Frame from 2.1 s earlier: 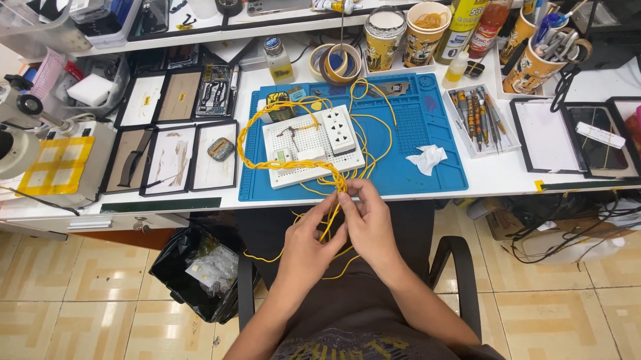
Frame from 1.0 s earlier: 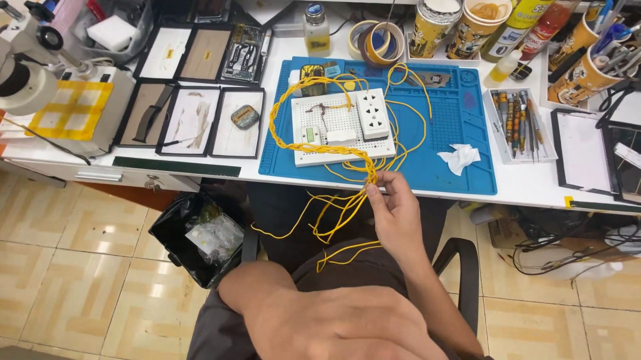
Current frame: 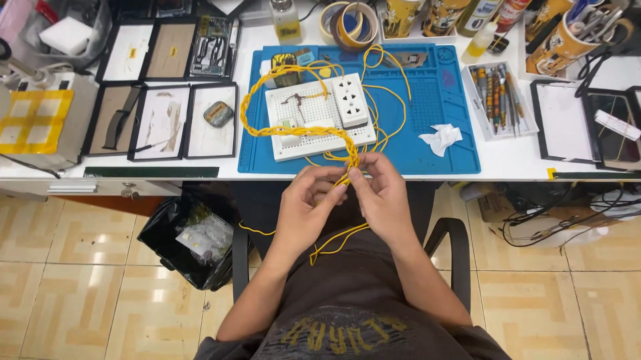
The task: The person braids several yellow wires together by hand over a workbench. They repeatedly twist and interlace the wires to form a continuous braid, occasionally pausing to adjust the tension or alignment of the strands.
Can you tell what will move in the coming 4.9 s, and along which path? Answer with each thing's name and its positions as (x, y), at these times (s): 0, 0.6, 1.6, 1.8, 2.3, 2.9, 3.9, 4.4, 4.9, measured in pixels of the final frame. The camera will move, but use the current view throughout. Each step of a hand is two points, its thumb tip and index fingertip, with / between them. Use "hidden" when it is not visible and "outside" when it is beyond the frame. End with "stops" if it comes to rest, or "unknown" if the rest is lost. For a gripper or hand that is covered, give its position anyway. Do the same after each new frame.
bundle of braided yellow wires: (340, 135) (330, 138) (332, 135) (334, 136) (330, 138) (323, 146) (288, 144) (296, 137) (303, 140)
left hand: (344, 187)/(343, 169) (343, 186)/(339, 169) (328, 181)/(337, 163) (328, 179)/(338, 166) (339, 182)/(345, 166) (346, 192)/(349, 178) (302, 178)/(309, 176) (316, 157)/(321, 155) (323, 161)/(323, 153)
right hand: (354, 169)/(352, 163) (358, 178)/(346, 165) (346, 183)/(346, 155) (347, 185)/(339, 175) (351, 180)/(340, 172) (344, 188)/(344, 184) (384, 202)/(378, 223) (366, 213)/(357, 174) (345, 196)/(337, 176)

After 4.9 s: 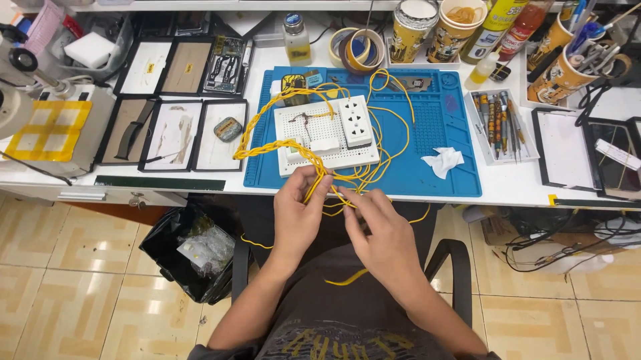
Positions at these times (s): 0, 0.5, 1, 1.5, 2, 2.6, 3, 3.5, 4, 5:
bundle of braided yellow wires: (309, 156) (311, 158) (318, 153) (315, 162) (310, 164) (310, 170) (314, 180) (314, 179) (312, 175) (328, 161)
left hand: (327, 177)/(327, 170) (330, 191)/(328, 187) (327, 183)/(346, 174) (339, 192)/(325, 173) (336, 200)/(324, 174) (331, 197)/(333, 180) (331, 211)/(315, 157) (326, 215)/(321, 176) (329, 213)/(325, 197) (329, 203)/(330, 197)
right hand: (347, 212)/(341, 192) (347, 203)/(344, 193) (369, 189)/(366, 186) (360, 193)/(359, 187) (339, 211)/(331, 201) (344, 203)/(344, 188) (336, 211)/(324, 195) (327, 203)/(330, 210) (330, 200)/(328, 201) (339, 190)/(333, 188)

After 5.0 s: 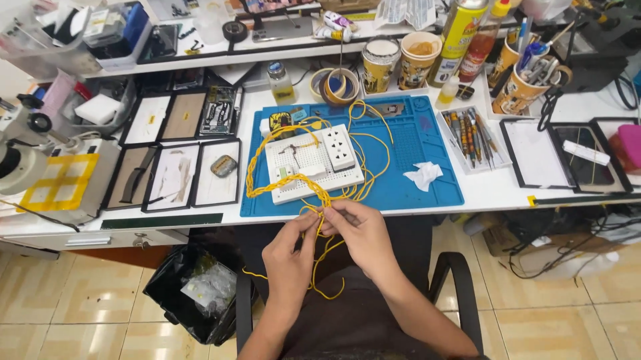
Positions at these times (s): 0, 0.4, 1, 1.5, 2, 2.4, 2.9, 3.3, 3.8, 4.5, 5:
bundle of braided yellow wires: (312, 186) (319, 186) (315, 190) (311, 213) (315, 215) (312, 215) (310, 212) (324, 199) (335, 195) (310, 234) (308, 234)
left hand: (316, 224)/(317, 218) (329, 237)/(327, 218) (316, 227)/(315, 206) (323, 233)/(319, 227) (322, 230)/(318, 227) (324, 232)/(320, 229) (314, 231)/(324, 223) (313, 253)/(318, 251) (292, 262)/(271, 238) (320, 251)/(323, 245) (321, 247)/(323, 241)
right hand: (326, 211)/(320, 211) (331, 209)/(325, 207) (334, 213)/(328, 210) (326, 228)/(322, 219) (328, 225)/(329, 222) (329, 221)/(329, 219) (328, 223)/(327, 216) (343, 215)/(344, 202) (352, 210)/(351, 201) (326, 244)/(323, 238) (325, 241)/(320, 234)

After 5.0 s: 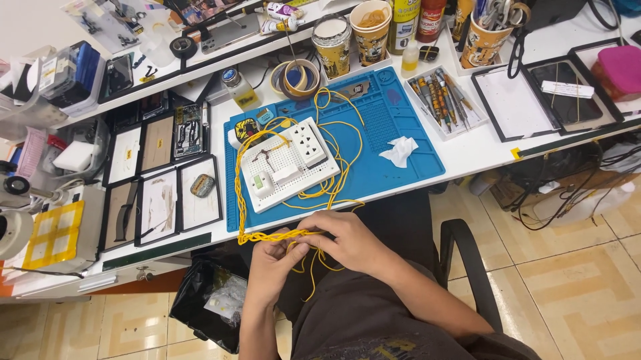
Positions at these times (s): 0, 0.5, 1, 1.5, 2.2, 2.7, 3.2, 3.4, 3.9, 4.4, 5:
bundle of braided yellow wires: (288, 235) (291, 214) (293, 185) (291, 157) (298, 163) stops
left hand: (306, 244)/(307, 237) (301, 225)/(297, 220) (313, 199)/(311, 195) (303, 182)/(302, 182) (309, 188)/(308, 187) stops
right hand: (303, 238)/(298, 233) (310, 220)/(303, 208) (317, 191)/(314, 180) (301, 173)/(300, 164) (309, 179)/(305, 175) stops

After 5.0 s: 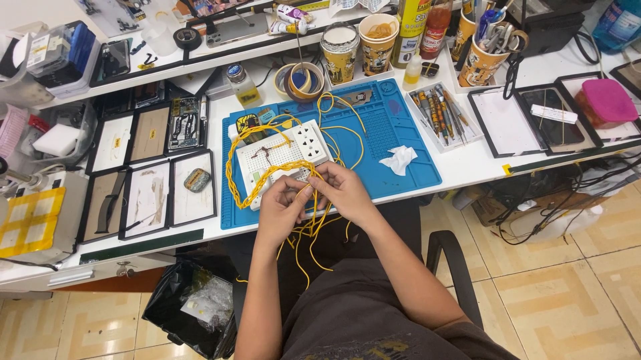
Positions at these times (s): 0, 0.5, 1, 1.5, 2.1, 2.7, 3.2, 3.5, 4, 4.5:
bundle of braided yellow wires: (301, 164) (301, 164) (301, 164) (299, 163) (294, 170) (291, 179) (289, 177) stops
right hand: (311, 180)/(307, 178) (311, 180)/(308, 177) (310, 180)/(307, 178) (311, 178)/(307, 177) (312, 186)/(302, 174) (319, 188)/(312, 181) (324, 172)/(321, 164) (322, 174)/(321, 164) (324, 175)/(323, 162) (319, 183)/(323, 178)

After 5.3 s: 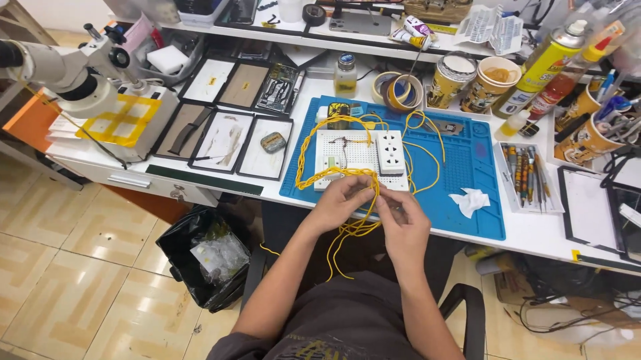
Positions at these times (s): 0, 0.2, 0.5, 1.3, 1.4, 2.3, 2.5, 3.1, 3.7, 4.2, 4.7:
bundle of braided yellow wires: (361, 172) (359, 170) (356, 167) (359, 170) (359, 170) (360, 164) (357, 166) (357, 170) (364, 177) (357, 186) (351, 172)
left hand: (379, 190)/(381, 185) (374, 190)/(377, 190) (370, 186)/(377, 186) (376, 194)/(369, 187) (376, 193)/(369, 186) (371, 193)/(374, 178) (371, 192)/(374, 179) (374, 192)/(372, 183) (379, 201)/(375, 187) (378, 203)/(375, 191) (370, 191)/(365, 184)
right hand: (377, 197)/(378, 188) (379, 200)/(379, 188) (378, 203)/(376, 188) (368, 207)/(380, 187) (375, 205)/(381, 187) (379, 204)/(383, 195) (378, 202)/(377, 193) (368, 215)/(380, 191) (396, 205)/(391, 205) (406, 211)/(385, 207) (359, 226)/(352, 233)

